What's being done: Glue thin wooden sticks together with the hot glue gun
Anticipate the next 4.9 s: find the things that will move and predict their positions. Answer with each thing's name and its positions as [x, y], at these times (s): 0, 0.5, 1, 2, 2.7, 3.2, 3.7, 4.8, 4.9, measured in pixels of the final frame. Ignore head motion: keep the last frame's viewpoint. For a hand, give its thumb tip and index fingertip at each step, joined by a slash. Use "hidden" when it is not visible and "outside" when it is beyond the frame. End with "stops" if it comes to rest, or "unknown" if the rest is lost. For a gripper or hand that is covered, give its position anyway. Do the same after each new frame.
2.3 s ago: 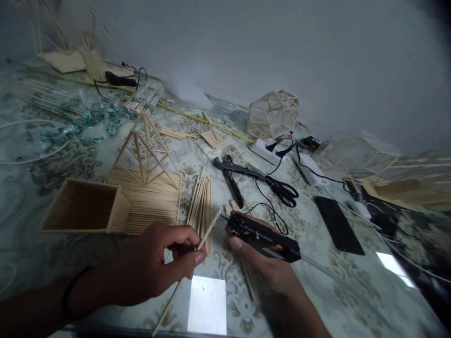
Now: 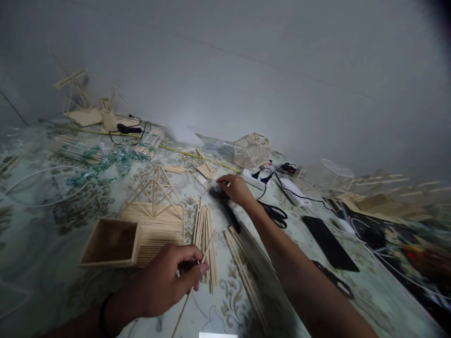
short wooden stick piece: hidden hidden [210, 177] [230, 233] [230, 239] [228, 245] [226, 247] [229, 243] [230, 243]
right hand: [222, 184]/[217, 184] [205, 182]/[205, 178] [205, 176]/[207, 173] [230, 235]/[233, 230] [228, 242]/[233, 232] [230, 245]/[236, 230] [228, 246]/[233, 248] [232, 242]/[235, 241] [232, 241]/[235, 240]

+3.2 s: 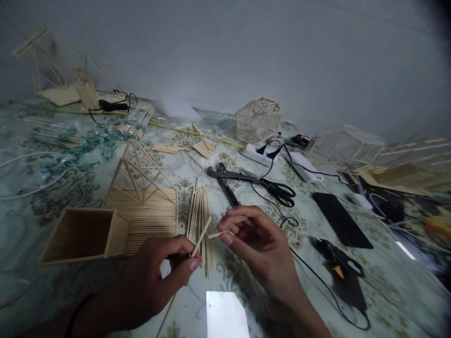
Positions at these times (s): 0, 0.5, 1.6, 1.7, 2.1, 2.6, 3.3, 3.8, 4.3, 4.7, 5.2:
long thin wooden stick: [187, 267] [187, 269] [187, 271] [187, 271] [188, 275] [192, 283] [192, 281] [188, 273] stops
short wooden stick piece: [218, 235] [216, 236] [221, 231] [221, 231] [223, 233] [230, 249] [231, 248] [224, 233] [222, 232] [220, 235] [220, 237]
right hand: [221, 234]/[229, 217] [219, 235]/[224, 238] [224, 229]/[227, 229] [224, 229]/[227, 228] [224, 233]/[228, 222] [224, 262]/[220, 245] [220, 263]/[217, 250] [219, 246]/[234, 220] [216, 242]/[231, 223] [214, 248]/[227, 230] [215, 249]/[229, 232]

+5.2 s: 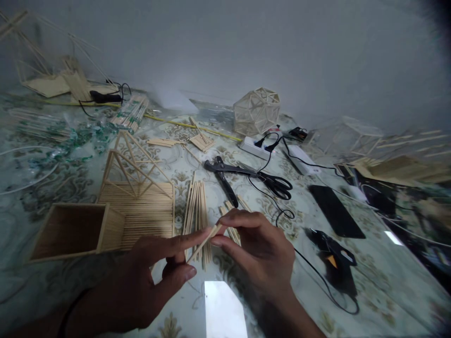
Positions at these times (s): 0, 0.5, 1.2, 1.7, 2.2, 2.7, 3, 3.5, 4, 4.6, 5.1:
black hot glue gun: [335, 253] [335, 253] [335, 253] [355, 264] [407, 290] [259, 251] [259, 252] [258, 253] [256, 255] [254, 256] [322, 237]
long thin wooden stick: [184, 269] [185, 267] [172, 263] [180, 256] [182, 256] [186, 258] [187, 257] [187, 256] [186, 256] [185, 257] [179, 253]
short wooden stick piece: [216, 230] [214, 223] [208, 217] [205, 212] [208, 215] [216, 220] [216, 218] [215, 219] [214, 218] [214, 217] [203, 209]
left hand: [181, 263]/[204, 230] [189, 262]/[206, 223] [187, 243]/[187, 249] [191, 248]/[190, 254] [190, 249]/[196, 250] [194, 254]/[199, 256] [194, 254]/[197, 257] [194, 253]/[198, 256] [193, 253]/[198, 255] [192, 252]/[199, 254] [186, 247]/[190, 252]
right hand: [210, 242]/[224, 225] [213, 235]/[223, 209] [336, 240]/[348, 266] unknown

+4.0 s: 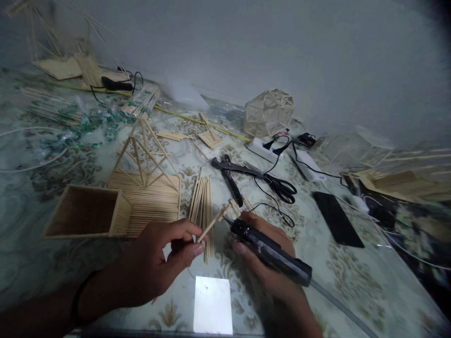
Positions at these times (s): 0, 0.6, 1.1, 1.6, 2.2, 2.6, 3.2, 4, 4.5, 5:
black hot glue gun: [268, 250] [265, 251] [329, 240] [337, 252] [346, 265] stops
long thin wooden stick: [193, 247] [192, 248] [188, 243] [179, 242] [181, 235] [181, 236] [183, 236] [189, 228] stops
short wooden stick piece: [223, 213] [223, 212] [214, 202] hidden hidden hidden hidden hidden hidden hidden
long thin wooden stick: hidden hidden hidden hidden hidden [212, 223] [214, 220] [198, 233] stops
left hand: [201, 244]/[204, 247] [200, 243]/[205, 246] [195, 237]/[198, 243] [194, 226]/[190, 237] [194, 223]/[187, 233] [194, 225]/[188, 234] [193, 227]/[185, 239] [194, 230]/[184, 243] stops
right hand: [232, 236]/[242, 251] [227, 241]/[240, 254] [309, 242]/[298, 241] unknown

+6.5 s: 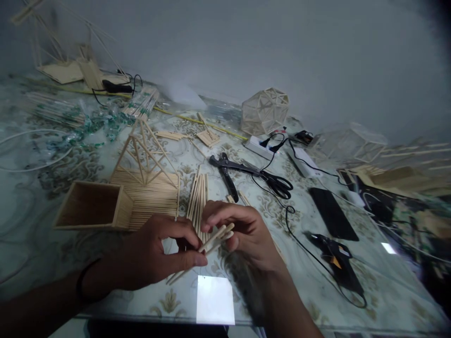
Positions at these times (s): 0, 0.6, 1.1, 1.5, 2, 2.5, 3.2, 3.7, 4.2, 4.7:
long thin wooden stick: [197, 253] [196, 254] [190, 247] [186, 239] [187, 239] [176, 248] [174, 251] [176, 250] [167, 245] [166, 249]
short wooden stick piece: [224, 235] [221, 232] [212, 227] [210, 220] [211, 220] hidden hidden hidden hidden hidden
long thin wooden stick: [203, 256] [200, 257] [193, 252] [190, 243] [190, 242] [179, 251] [178, 254] [179, 255] [170, 249] [168, 253]
left hand: [207, 256]/[201, 262] [206, 257]/[203, 261] [201, 248]/[198, 257] [197, 236]/[196, 247] [198, 233]/[195, 247] [194, 227]/[197, 233] [193, 231]/[197, 242] [194, 229]/[196, 242] [191, 215]/[186, 230] [190, 217]/[184, 231]
right hand: [227, 247]/[211, 224] [220, 239]/[212, 230] [213, 236]/[206, 218] [208, 224]/[211, 218] [206, 224]/[211, 219] [196, 230]/[202, 225] [193, 231]/[200, 229] [192, 227]/[203, 226] [268, 189]/[260, 206] [311, 196]/[320, 203]

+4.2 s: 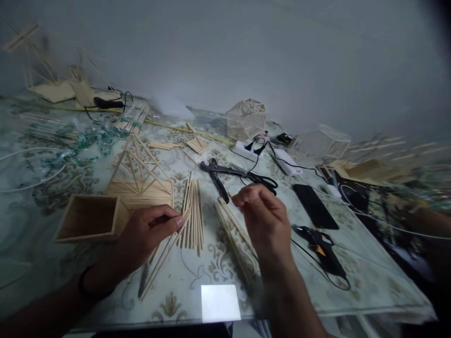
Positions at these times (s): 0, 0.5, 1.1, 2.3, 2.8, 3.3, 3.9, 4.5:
long thin wooden stick: [165, 248] [164, 251] [162, 249] [161, 241] [158, 270] [160, 255] [161, 241] [162, 243]
long thin wooden stick: [168, 252] [167, 255] [165, 252] [164, 245] [160, 274] [161, 261] [162, 248] [162, 251]
black cutting pliers: [216, 179] [216, 179] [216, 179] [232, 194] [209, 249] [207, 245] [206, 238] [206, 240]
left hand: [185, 218]/[181, 232] [184, 220]/[180, 234] [182, 217]/[178, 232] [181, 222]/[177, 232] [192, 248]/[183, 254] unknown
right hand: [249, 189]/[244, 205] [290, 192]/[298, 198] [227, 193]/[212, 190] [231, 202]/[226, 187] [218, 242]/[202, 219] [215, 242]/[203, 223] [219, 239]/[212, 227] [219, 237]/[213, 225]

